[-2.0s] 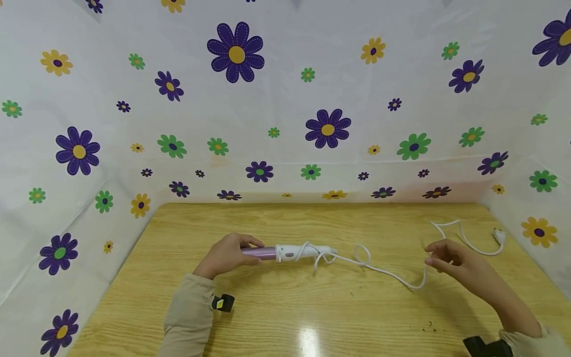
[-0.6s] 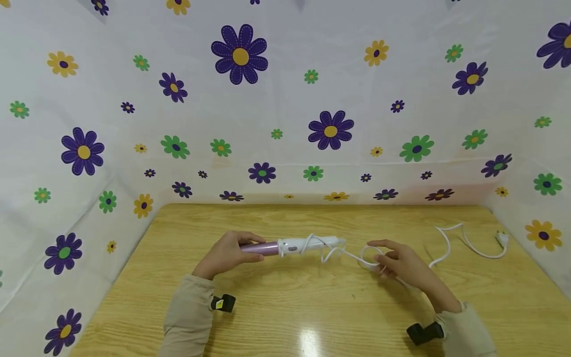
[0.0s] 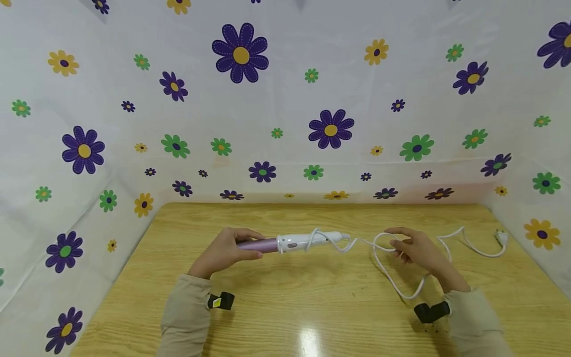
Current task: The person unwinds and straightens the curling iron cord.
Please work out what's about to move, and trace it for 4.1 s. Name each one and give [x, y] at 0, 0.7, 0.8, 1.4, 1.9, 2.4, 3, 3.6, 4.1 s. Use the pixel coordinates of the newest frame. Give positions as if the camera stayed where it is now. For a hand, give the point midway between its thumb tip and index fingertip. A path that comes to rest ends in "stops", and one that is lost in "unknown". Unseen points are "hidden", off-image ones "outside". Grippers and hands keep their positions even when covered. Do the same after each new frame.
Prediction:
white and purple curling iron: [283, 243] [282, 252] [280, 251] [268, 241] [268, 239] [268, 238] [268, 239] [270, 241] [276, 242]
white curling iron power cord: [401, 294] [392, 265] [390, 265] [402, 263] [406, 257] [391, 248] [391, 248] [390, 240] [388, 244]
left hand: [268, 246] [267, 253] [266, 252] [253, 243] [252, 243] [253, 242] [253, 243] [254, 244] [259, 244]
right hand: [385, 233] [411, 211] [412, 211] [445, 233] [436, 239] [425, 230] [383, 220] [343, 236] [334, 249]

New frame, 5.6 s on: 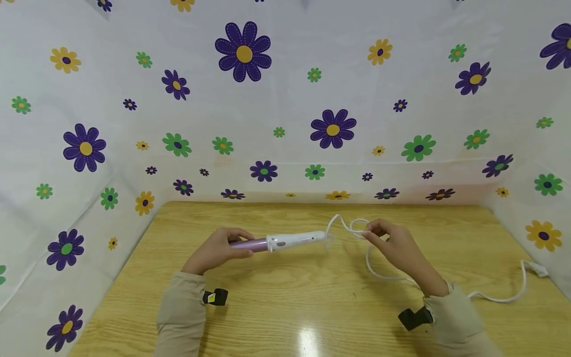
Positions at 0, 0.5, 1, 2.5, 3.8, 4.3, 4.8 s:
white and purple curling iron: [272, 243] [263, 245] [263, 250] [272, 252] [233, 248] [222, 246] [222, 246]
white curling iron power cord: [368, 241] [381, 245] [380, 250] [380, 253] [359, 242] [372, 242] [373, 240]
left hand: [257, 245] [249, 247] [250, 252] [285, 249] [249, 246] [237, 245] [239, 244]
right hand: [364, 232] [391, 249] [380, 261] [406, 282] [407, 260] [436, 263] [434, 264]

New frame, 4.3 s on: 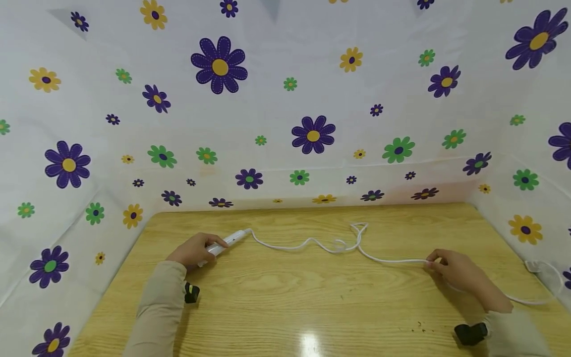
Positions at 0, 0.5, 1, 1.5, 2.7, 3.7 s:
white curling iron power cord: [359, 244] [360, 241] [334, 243] [333, 244] [337, 240] hidden
left hand: [226, 252] [228, 251] [266, 238] [315, 242] [293, 242] unknown
right hand: [421, 262] [419, 263] [378, 254] [347, 250] [371, 249] unknown

